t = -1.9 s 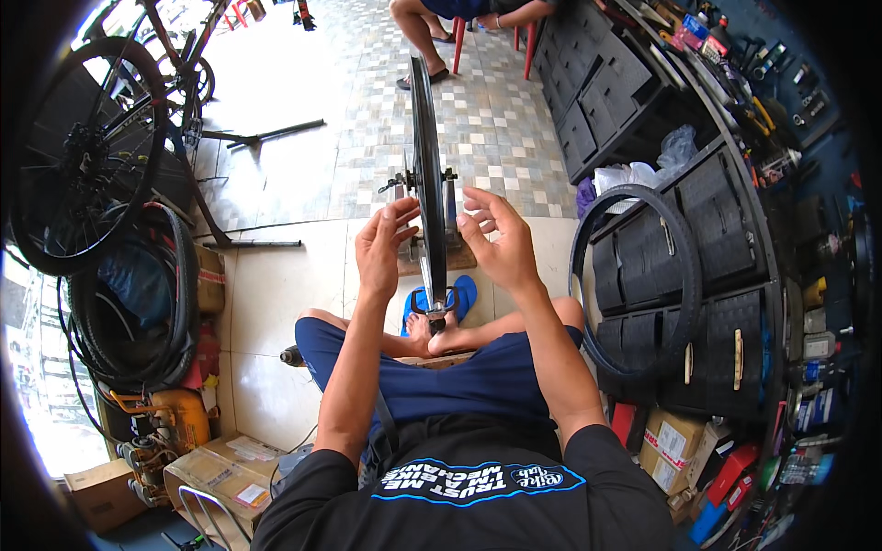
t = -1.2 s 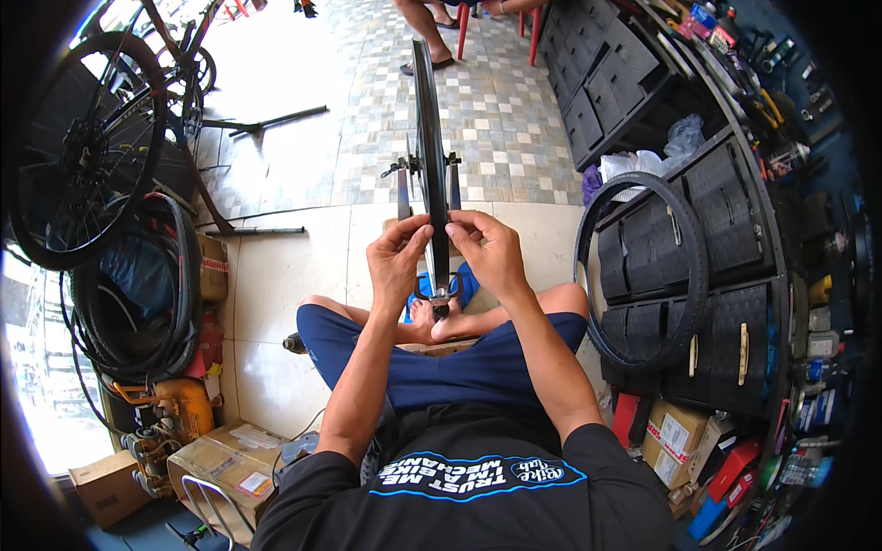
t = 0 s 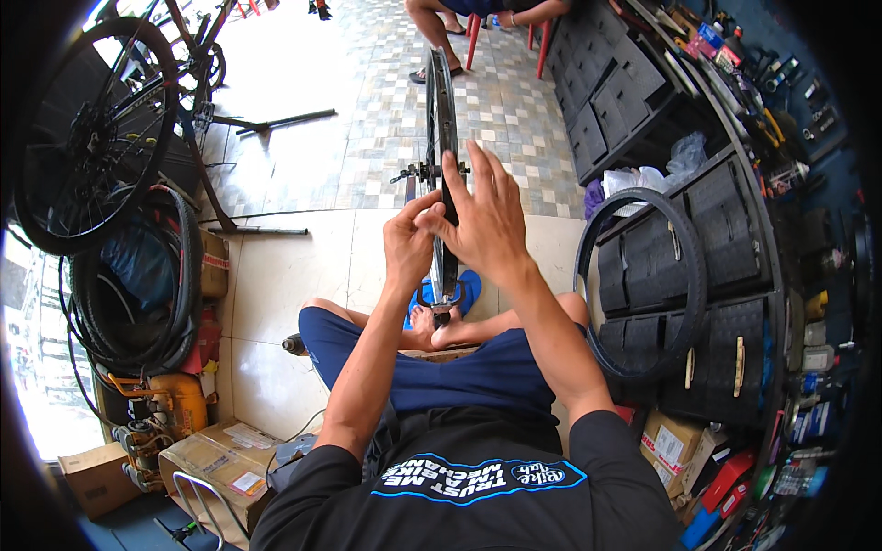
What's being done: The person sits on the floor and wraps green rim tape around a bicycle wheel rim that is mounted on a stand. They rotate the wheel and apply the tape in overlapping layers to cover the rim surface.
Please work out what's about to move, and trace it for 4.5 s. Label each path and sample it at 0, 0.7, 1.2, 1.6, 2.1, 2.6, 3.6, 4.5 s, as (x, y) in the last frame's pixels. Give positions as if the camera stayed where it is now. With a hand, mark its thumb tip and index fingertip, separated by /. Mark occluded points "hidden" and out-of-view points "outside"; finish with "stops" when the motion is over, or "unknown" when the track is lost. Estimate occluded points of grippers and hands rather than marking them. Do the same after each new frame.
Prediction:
left hand: (439, 206)/(441, 195) (405, 204)/(417, 201) (435, 258)/(446, 278) (427, 236)/(444, 250) (433, 246)/(448, 260) (423, 254)/(435, 258) (431, 261)/(442, 267) (399, 168)/(408, 166)
right hand: (418, 219)/(451, 157) (423, 236)/(452, 168) (424, 224)/(453, 160) (420, 226)/(451, 160) (421, 215)/(456, 156) (417, 235)/(451, 170) (423, 259)/(452, 196) (724, 320)/(741, 311)

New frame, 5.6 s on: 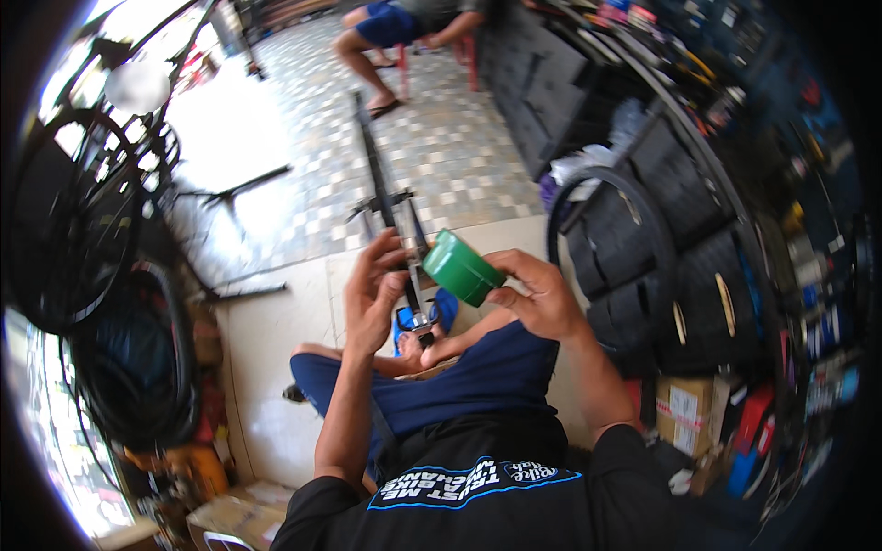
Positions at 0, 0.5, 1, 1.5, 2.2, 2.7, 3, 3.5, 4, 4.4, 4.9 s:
green tape roll: (462, 269) (350, 272) (357, 254) (347, 259) (341, 259) (323, 281) (354, 275) (363, 271) (348, 270) (335, 250) (347, 256)
left hand: (391, 274)/(386, 232) (370, 284)/(317, 246) (386, 281)/(313, 243) (311, 256)/(342, 239) (321, 268)/(320, 240) (309, 287)/(311, 262) (331, 277)/(345, 259) (337, 269)/(363, 256) (320, 272)/(345, 254) (308, 251)/(328, 235) (326, 254)/(335, 243)
right hand: (494, 297)/(489, 268) (384, 293)/(375, 256) (384, 275)/(381, 247) (377, 260)/(366, 232) (370, 261)/(385, 223) (407, 291)/(413, 275) (402, 225)/(396, 214) (397, 229)/(393, 221) (415, 287)/(420, 266) (412, 306)/(418, 292) (394, 261)/(407, 247)

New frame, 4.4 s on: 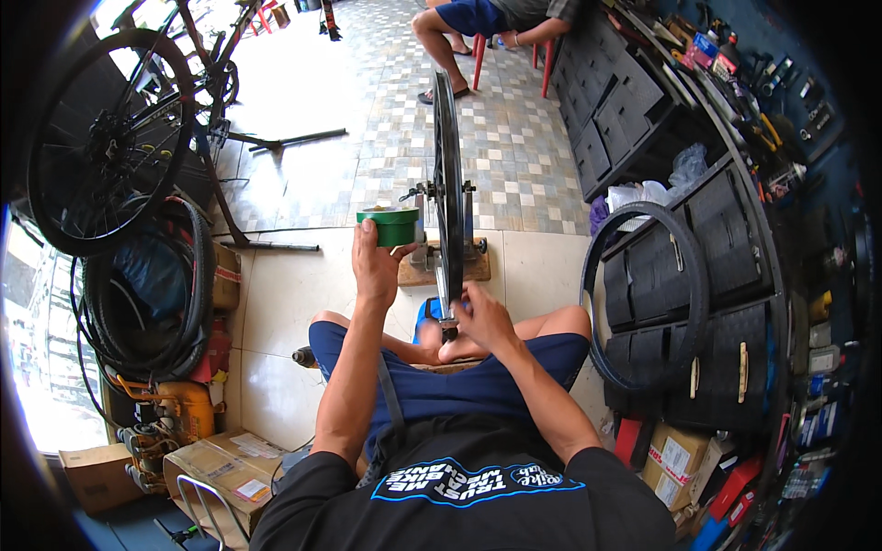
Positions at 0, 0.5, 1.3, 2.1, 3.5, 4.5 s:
green tape roll: (387, 227) (399, 236) (400, 242) (397, 240) (375, 267) (378, 273)
left hand: (362, 223)/(384, 210) (379, 229)/(389, 221) (379, 236)/(390, 228) (378, 234)/(390, 228) (356, 264)/(369, 258) (359, 268)/(370, 264)
right hand: (451, 301)/(459, 288) (447, 253)/(462, 242) (446, 311)/(462, 300) (444, 244)/(463, 225) (455, 226)/(475, 190) (455, 317)/(466, 307)

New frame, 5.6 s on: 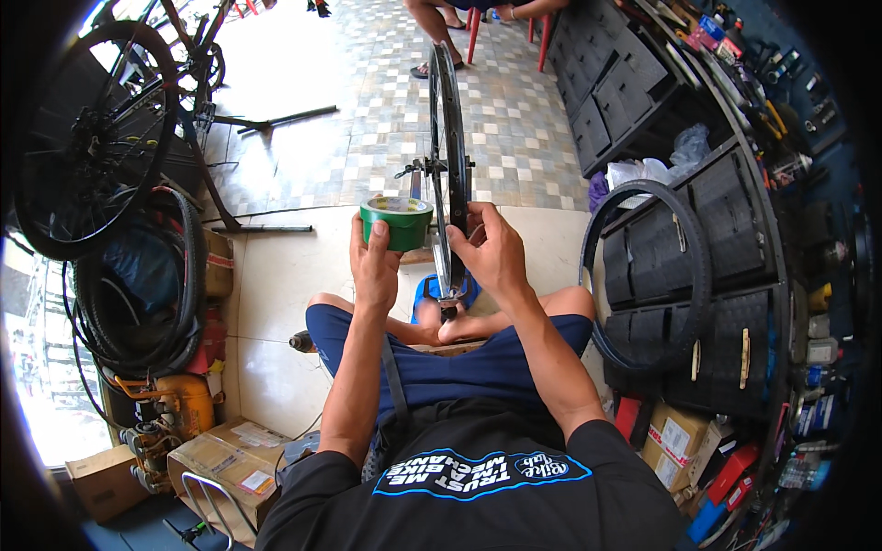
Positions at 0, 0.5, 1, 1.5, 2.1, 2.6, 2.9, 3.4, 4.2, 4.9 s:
green tape roll: (395, 223) (413, 218) (420, 218) (420, 222) (417, 200) (418, 200) (420, 200) stops
left hand: (373, 219)/(383, 200) (394, 229)/(393, 192) (406, 228)/(399, 194) (369, 205)/(423, 197) (388, 209)/(421, 192) (398, 202)/(416, 209) (401, 204)/(429, 195) (399, 201)/(426, 197) (400, 196)/(419, 206) (407, 196)/(437, 198)
right hand: (452, 232)/(468, 206) (430, 243)/(458, 196) (434, 238)/(463, 191) (441, 229)/(445, 201) (447, 209)/(453, 197) (442, 228)/(461, 178) (444, 230)/(465, 183) (443, 226)/(464, 185) (465, 205)/(468, 190) (478, 206)/(477, 196)

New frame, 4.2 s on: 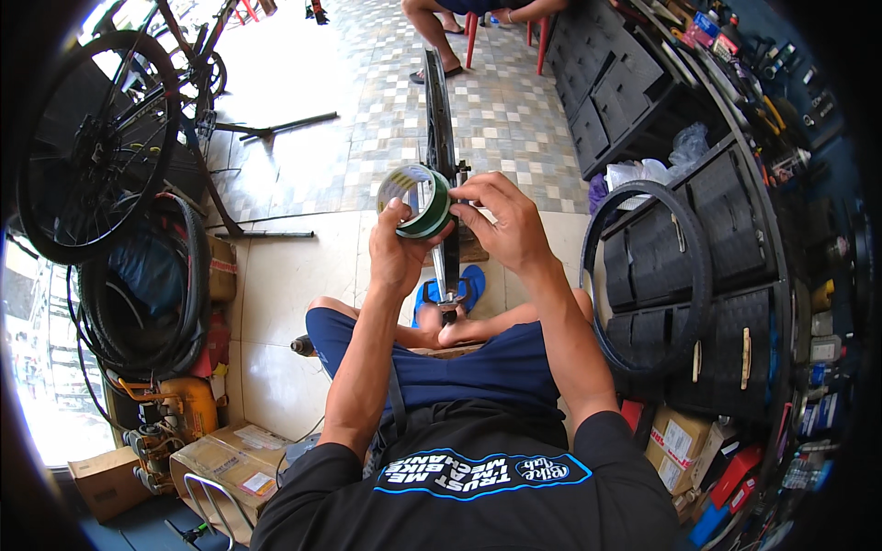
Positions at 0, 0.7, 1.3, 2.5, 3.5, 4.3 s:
green tape roll: (413, 201) (419, 203) (419, 198) (399, 160) (450, 52) (452, 46)
left hand: (393, 200)/(413, 211) (401, 200)/(431, 202) (395, 192)/(419, 198) (384, 180)/(399, 166) (448, 54)/(458, 46) (450, 78)/(448, 60)
right hand: (457, 209)/(459, 193) (470, 209)/(469, 200) (460, 215)/(469, 184) (447, 218)/(453, 215) (459, 217)/(458, 223) (452, 224)/(457, 236)

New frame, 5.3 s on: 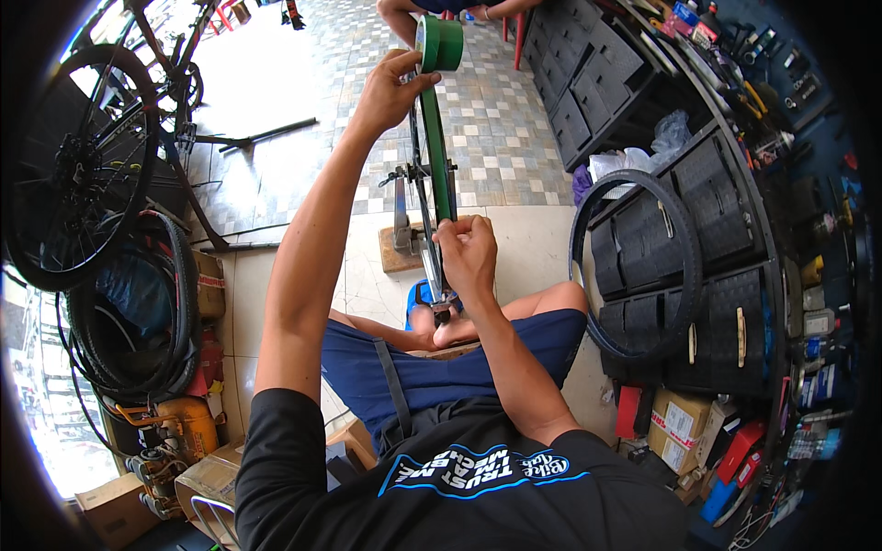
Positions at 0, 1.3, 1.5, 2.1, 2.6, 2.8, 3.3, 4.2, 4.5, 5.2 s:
green tape roll: (440, 45) (439, 44) (441, 45) (440, 45) (443, 49) (444, 51) (438, 46) (436, 57) (443, 78) (430, 3)
left hand: (438, 78)/(434, 63) (437, 75)/(431, 60) (436, 75)/(432, 60) (438, 78)/(433, 63) (440, 82)/(435, 65) (439, 83)/(433, 67) (438, 76)/(430, 61) (441, 93)/(436, 80) (447, 73)/(451, 67) (431, 8)/(431, 3)
right hand: (444, 223)/(454, 232) (449, 218)/(456, 231) (452, 218)/(458, 230) (448, 217)/(459, 231) (448, 220)/(461, 233) (447, 223)/(463, 234) (441, 191)/(449, 206) (443, 196)/(444, 169) (442, 217)/(443, 187) (445, 261)/(447, 232)

